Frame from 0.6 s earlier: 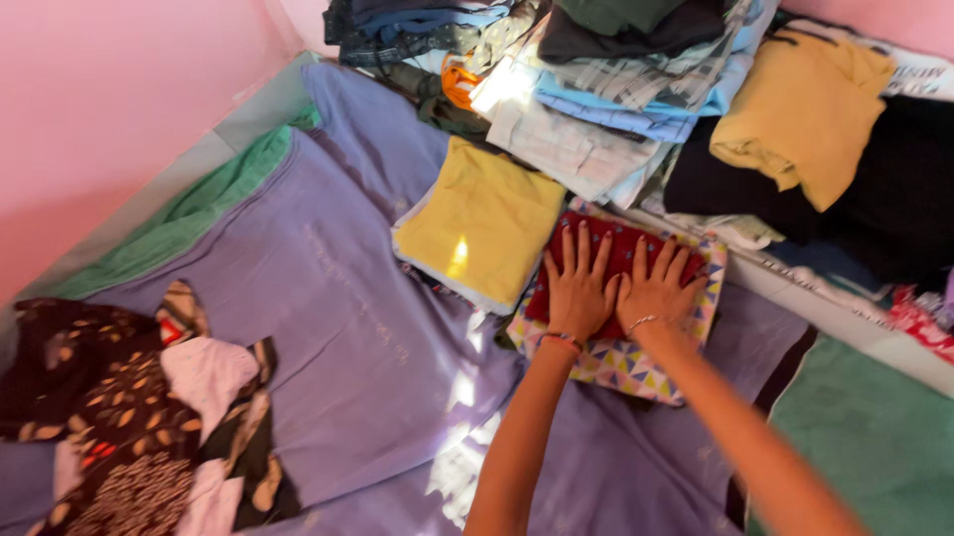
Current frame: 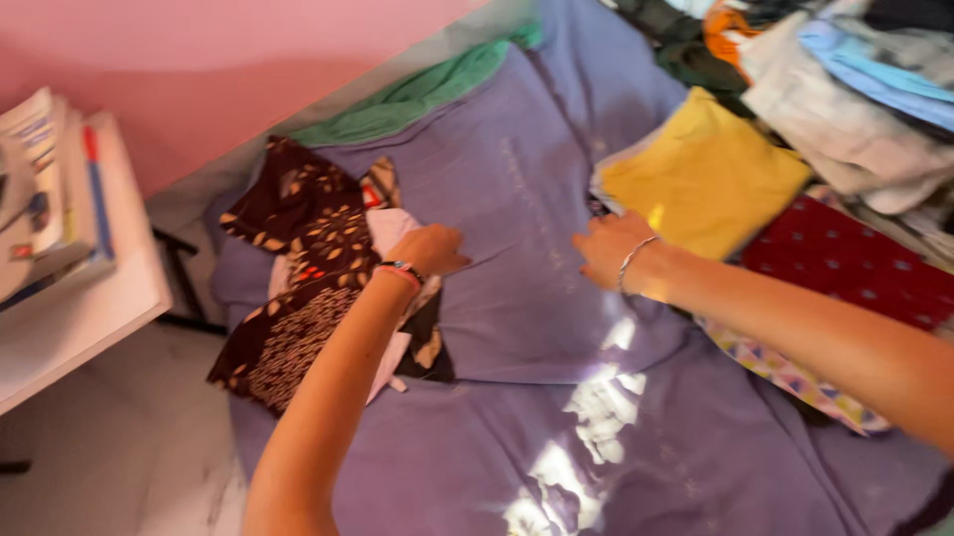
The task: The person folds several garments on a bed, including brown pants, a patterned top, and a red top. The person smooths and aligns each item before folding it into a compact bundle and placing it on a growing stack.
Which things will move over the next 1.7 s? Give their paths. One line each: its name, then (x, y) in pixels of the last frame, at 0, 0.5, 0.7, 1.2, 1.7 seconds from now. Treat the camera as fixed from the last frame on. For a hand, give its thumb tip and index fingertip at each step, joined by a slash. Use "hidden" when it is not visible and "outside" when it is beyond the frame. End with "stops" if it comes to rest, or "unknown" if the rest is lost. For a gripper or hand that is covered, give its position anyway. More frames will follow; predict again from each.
brown floral patterned garment: (306, 275) (306, 275) (328, 265) (336, 257) (436, 259)
left hand: (466, 260)/(454, 249) (392, 296)/(366, 262) (384, 305)/(349, 265) (380, 264)/(381, 269) (475, 245)/(470, 237)
right hand: (585, 273)/(585, 250) (408, 284)/(388, 256) (412, 299)/(375, 271) (400, 258)/(385, 234) (502, 191)/(497, 177)

